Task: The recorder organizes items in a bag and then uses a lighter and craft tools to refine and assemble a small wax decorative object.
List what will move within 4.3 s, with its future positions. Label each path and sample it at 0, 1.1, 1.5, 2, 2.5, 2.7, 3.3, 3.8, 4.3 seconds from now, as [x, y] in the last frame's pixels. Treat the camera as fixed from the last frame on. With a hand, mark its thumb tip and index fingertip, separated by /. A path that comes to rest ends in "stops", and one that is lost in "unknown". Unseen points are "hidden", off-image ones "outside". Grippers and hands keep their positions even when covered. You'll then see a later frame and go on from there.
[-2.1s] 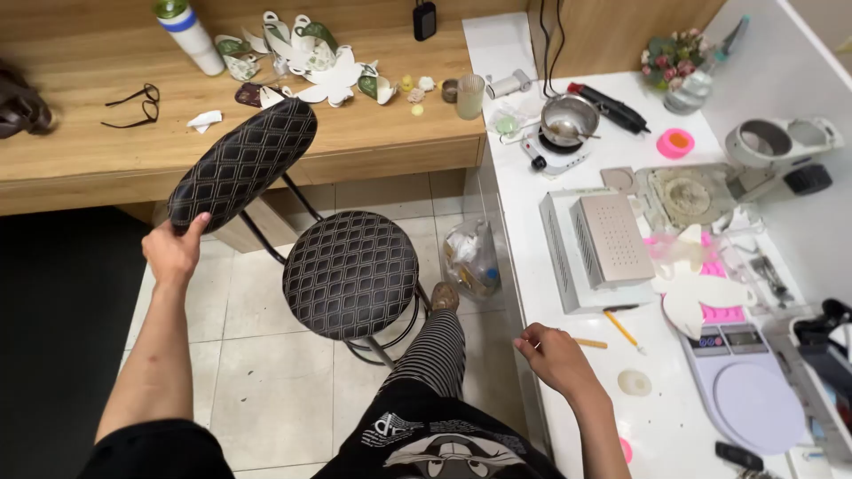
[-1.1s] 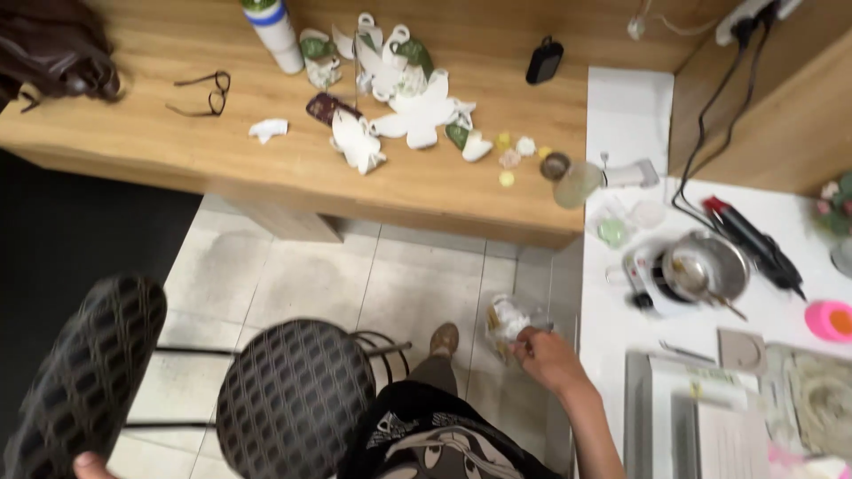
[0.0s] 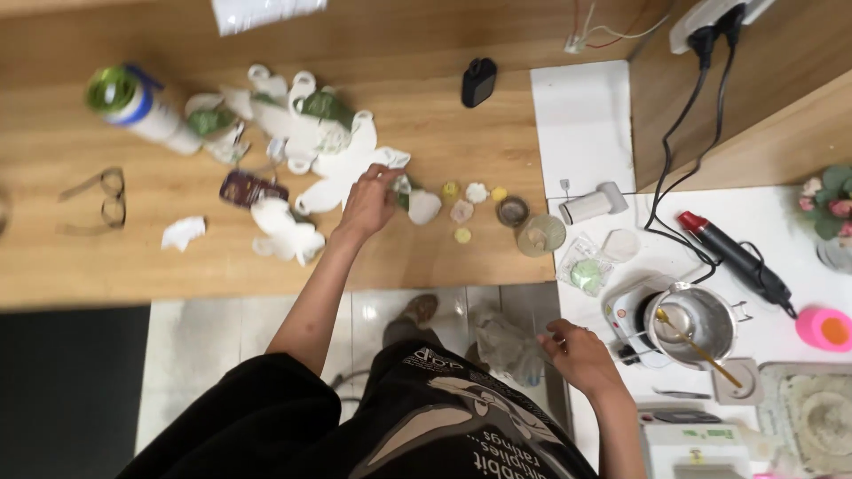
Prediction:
green and white folded paper box: [413, 198] [416, 207] [479, 230] [598, 351] [537, 271] [435, 201] [386, 170] [389, 209] [389, 209]
pale yellow wax flower: [462, 236] [473, 236] [545, 278] [614, 423] [612, 397] [663, 448] [615, 403] [643, 459] outside
left hand: [389, 197]/[403, 177] [391, 156]/[398, 154] [467, 177]/[476, 176] [618, 317]/[632, 323] [534, 240]/[547, 240] [421, 178]/[425, 175] [379, 164]/[388, 139] [494, 265]/[510, 250] [453, 396]/[459, 376]
right hand: [540, 340]/[550, 334] [462, 229]/[477, 218] [532, 260]/[567, 248] [626, 435]/[675, 434] [630, 420]/[684, 416] [693, 471]/[708, 426] [632, 416]/[674, 413] outside outside

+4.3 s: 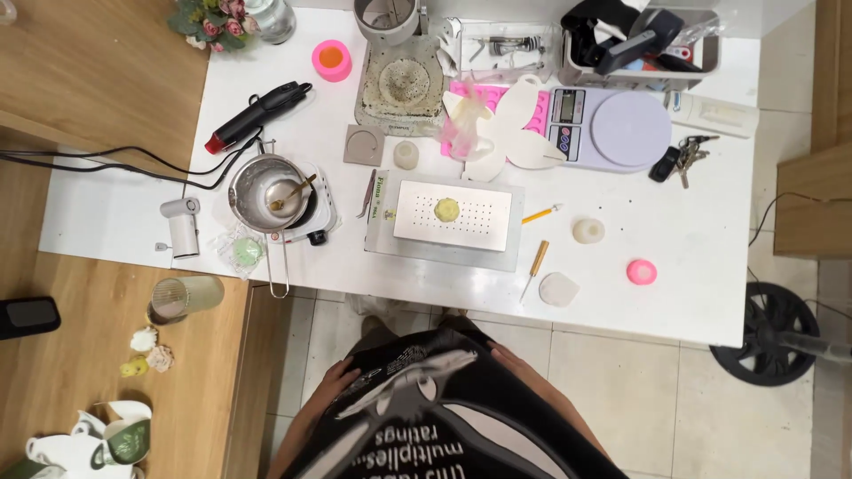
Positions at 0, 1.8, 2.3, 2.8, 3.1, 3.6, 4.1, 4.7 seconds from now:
left hand: [359, 372]/[351, 356] outside outside outside outside outside outside outside

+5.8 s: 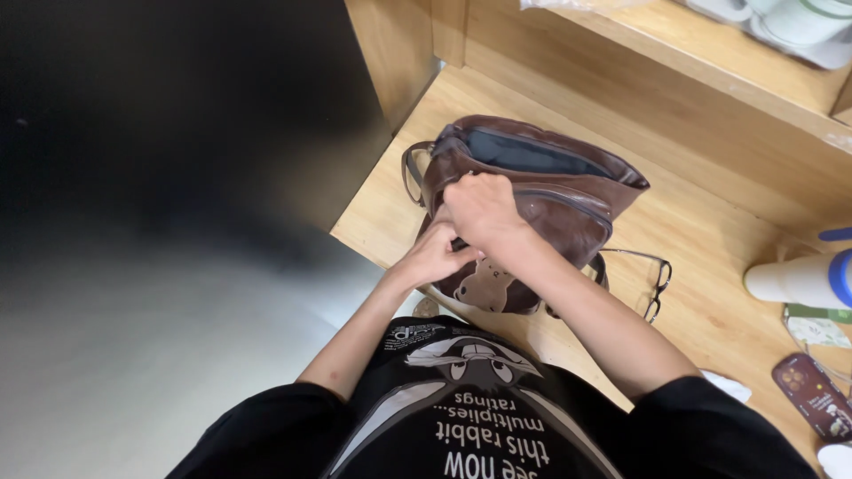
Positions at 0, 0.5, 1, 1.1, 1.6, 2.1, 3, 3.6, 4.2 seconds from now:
brown leather bag: [530, 206] [530, 225] [516, 231] [516, 235] [510, 231] [511, 254] [504, 243] [495, 202] [483, 207]
left hand: [484, 253]/[482, 232] [476, 297]/[472, 287] [527, 280]/[538, 264] [521, 288]/[541, 271] [501, 309]/[520, 298] [513, 300]/[521, 285] [489, 294]/[511, 267] [471, 234]/[484, 216] [467, 241]/[479, 217]
right hand: [461, 214]/[461, 208] [616, 237]/[616, 227] [568, 362]/[538, 342] [574, 363]/[547, 343] [577, 359]/[559, 344] [585, 363]/[570, 346] [605, 361]/[582, 338] [583, 340]/[562, 318] [552, 349]/[533, 329]

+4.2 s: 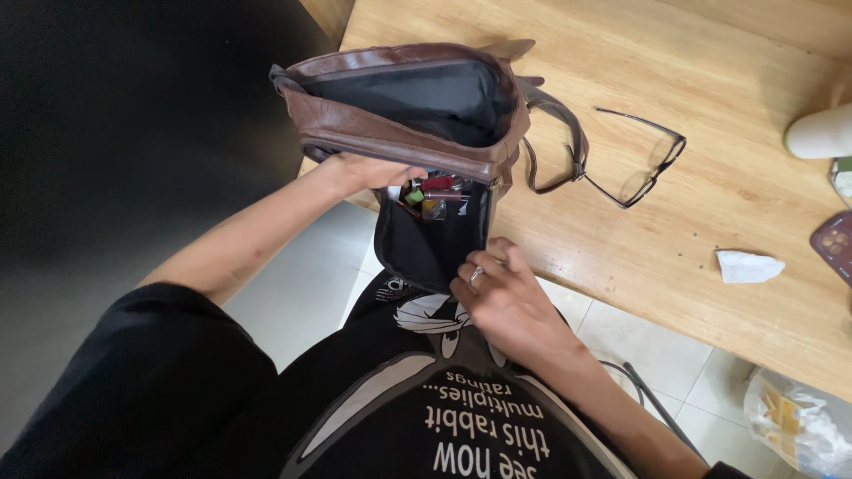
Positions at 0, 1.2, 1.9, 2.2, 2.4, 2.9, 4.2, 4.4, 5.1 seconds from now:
brown leather bag: [413, 140] [461, 161] [473, 170] [481, 170] [477, 167] [459, 182] [449, 221] [446, 201] [485, 186]
left hand: [419, 176]/[433, 147] [481, 269]/[485, 254] [428, 286]/[427, 259] [446, 301]/[428, 271] [448, 309]/[426, 275] [441, 317]/[413, 266] [410, 314]/[413, 308] [396, 305]/[392, 294] [496, 250]/[496, 245]
right hand: [479, 301]/[460, 279] [480, 312]/[454, 296] [475, 249]/[465, 233] [490, 266]/[503, 226] [489, 267]/[508, 225] [474, 271]/[479, 261] [461, 129]/[473, 117] [478, 99]/[492, 95] [476, 117]/[489, 116]

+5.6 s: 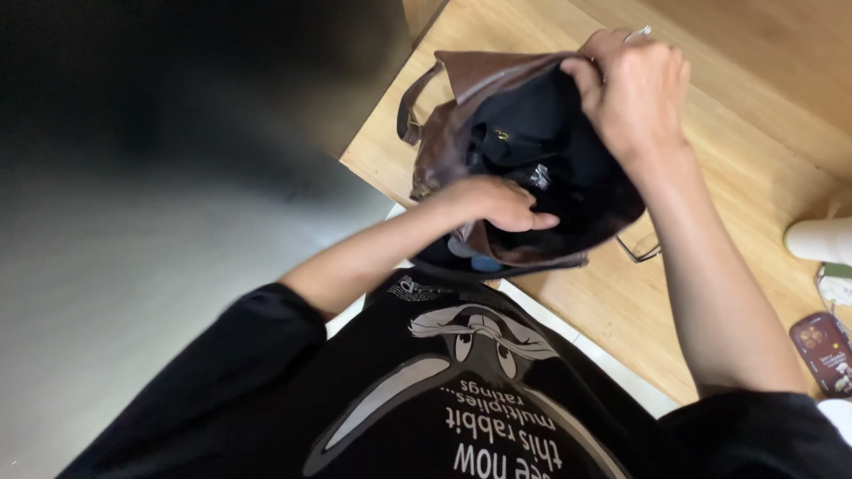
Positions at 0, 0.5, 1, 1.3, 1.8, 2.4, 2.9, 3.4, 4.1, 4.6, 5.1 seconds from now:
brown leather bag: [519, 160] [538, 156] [483, 160] [521, 169] [533, 151] [570, 162] [582, 165] [558, 153] [549, 160] [473, 155] [485, 159]
left hand: [546, 225]/[522, 206] [528, 157]/[513, 146] [455, 77]/[425, 69] [489, 124]/[479, 69] [450, 215]/[455, 199] [480, 245]/[490, 238] [476, 217]/[476, 216] [429, 222]/[461, 186] [446, 238]/[443, 233] [478, 200]/[496, 222] [483, 196]/[474, 211]
right hand: [583, 65]/[596, 63] [540, 276]/[529, 243] [586, 293]/[574, 274] [552, 289]/[534, 239] [538, 305]/[519, 285] [555, 323]/[543, 301] [563, 320]/[551, 299] [534, 322]/[517, 299] [522, 331]/[509, 302] [542, 208]/[553, 208] [554, 215]/[563, 221]

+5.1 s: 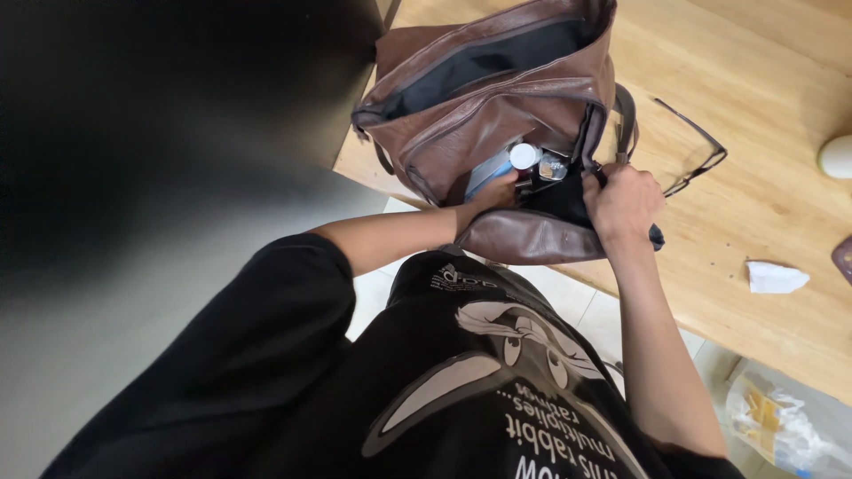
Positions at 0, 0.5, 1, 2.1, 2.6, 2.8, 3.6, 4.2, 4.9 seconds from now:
brown leather bag: [499, 126] [511, 121] [506, 93] [473, 107] [473, 107] [473, 107] [473, 107] [466, 129] [605, 165]
red-tipped lighter: hidden hidden [493, 176] [526, 163] [522, 165] [528, 155] [414, 185] [495, 259] [743, 259]
small clear bottle with metallic cap: [552, 168] [552, 168] [552, 168] [565, 170] [566, 162] [571, 152] [543, 197] hidden hidden
left hand: [517, 164]/[508, 182] [547, 198]/[554, 188] [493, 180]/[510, 175] [555, 153]/[551, 180] [557, 178]/[564, 150] [559, 173]/[563, 138] [442, 188]/[436, 172] [509, 283]/[501, 239] [741, 271]/[721, 262]
right hand: [588, 176]/[600, 181] [597, 167]/[614, 177] [596, 163]/[612, 155] [563, 191]/[588, 138] [573, 174]/[586, 160] [567, 171]/[576, 154] [540, 215]/[554, 195] [603, 256]/[608, 246] outside

